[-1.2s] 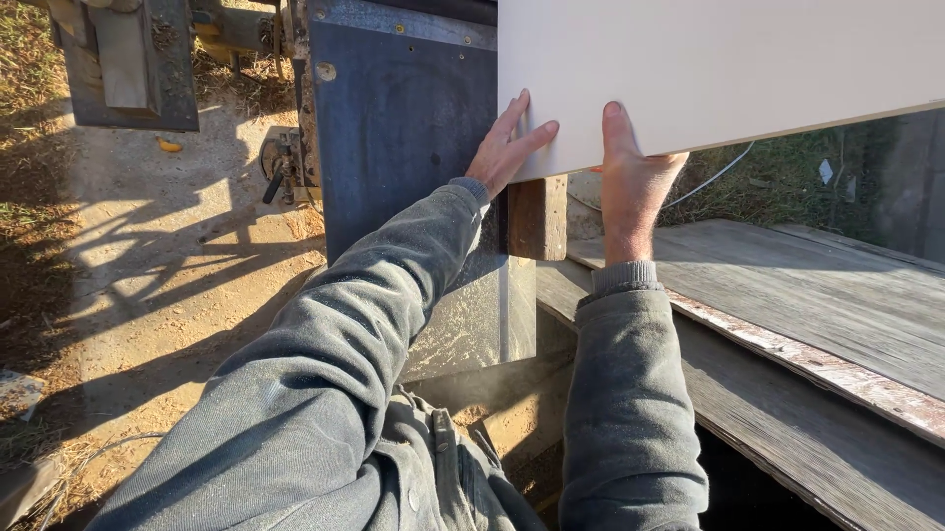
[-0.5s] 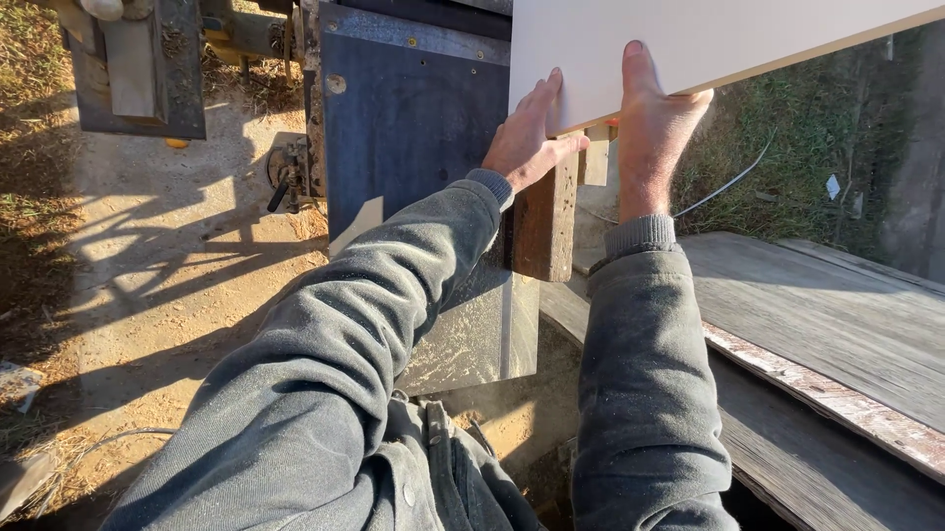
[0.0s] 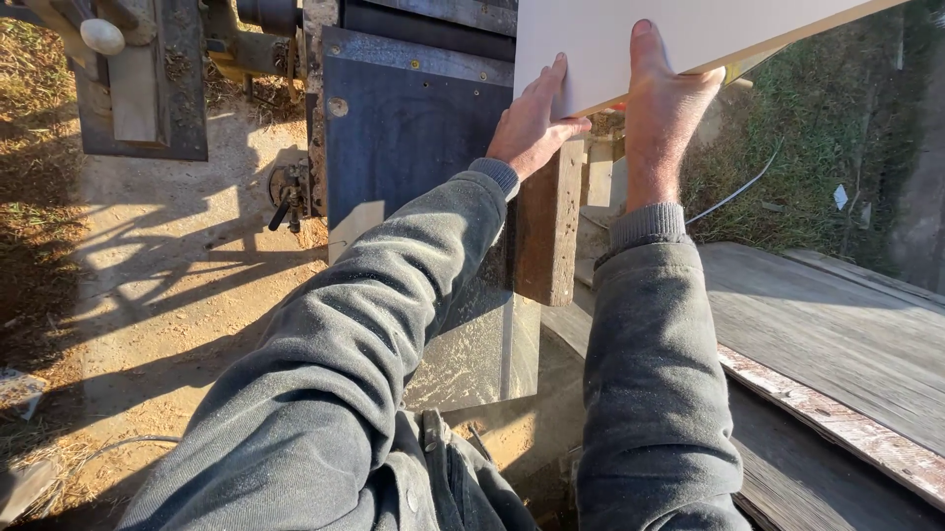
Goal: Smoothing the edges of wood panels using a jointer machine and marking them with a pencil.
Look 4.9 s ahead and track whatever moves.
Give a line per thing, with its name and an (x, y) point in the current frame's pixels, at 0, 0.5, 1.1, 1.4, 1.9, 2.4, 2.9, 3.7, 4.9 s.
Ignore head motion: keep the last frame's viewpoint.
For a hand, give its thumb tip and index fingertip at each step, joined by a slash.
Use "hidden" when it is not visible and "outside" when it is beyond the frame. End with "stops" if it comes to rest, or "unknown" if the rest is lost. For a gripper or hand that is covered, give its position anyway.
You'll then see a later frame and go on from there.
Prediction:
white rectangular wood panel: (672, 32) outside outside outside outside outside (771, 317) outside outside
left hand: (590, 127)/(560, 52) (594, 86)/(565, 9) (597, 51)/outside (599, 38)/outside (602, 12)/outside (536, 11)/(521, 44) (472, 31)/(524, 49) (481, 418)/(533, 423) outside
right hand: (647, 26)/(658, 17) outside outside outside outside outside outside outside outside

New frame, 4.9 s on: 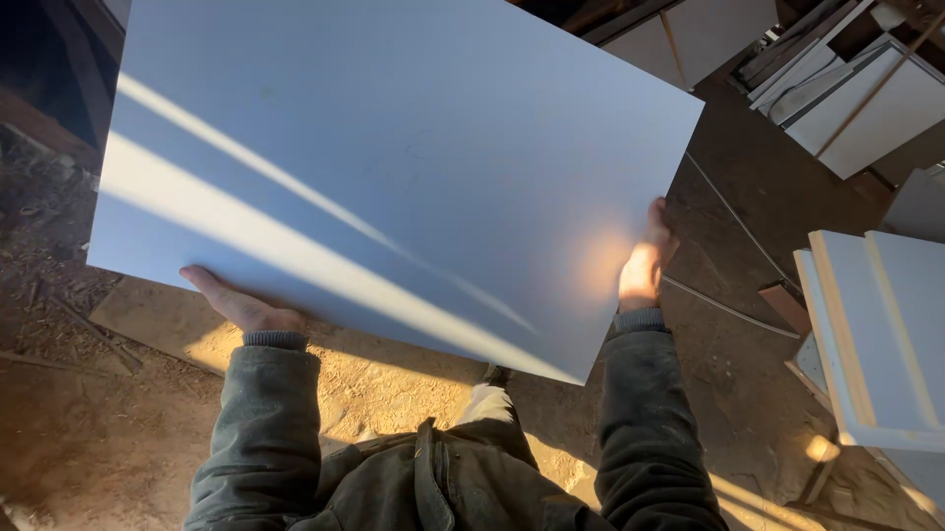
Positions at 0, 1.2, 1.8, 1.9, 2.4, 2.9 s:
white rectangular wood panel: (384, 170) outside outside outside outside outside
left hand: (179, 278)/(209, 248) outside outside outside outside outside
right hand: (663, 197)/(642, 199) outside outside outside outside outside

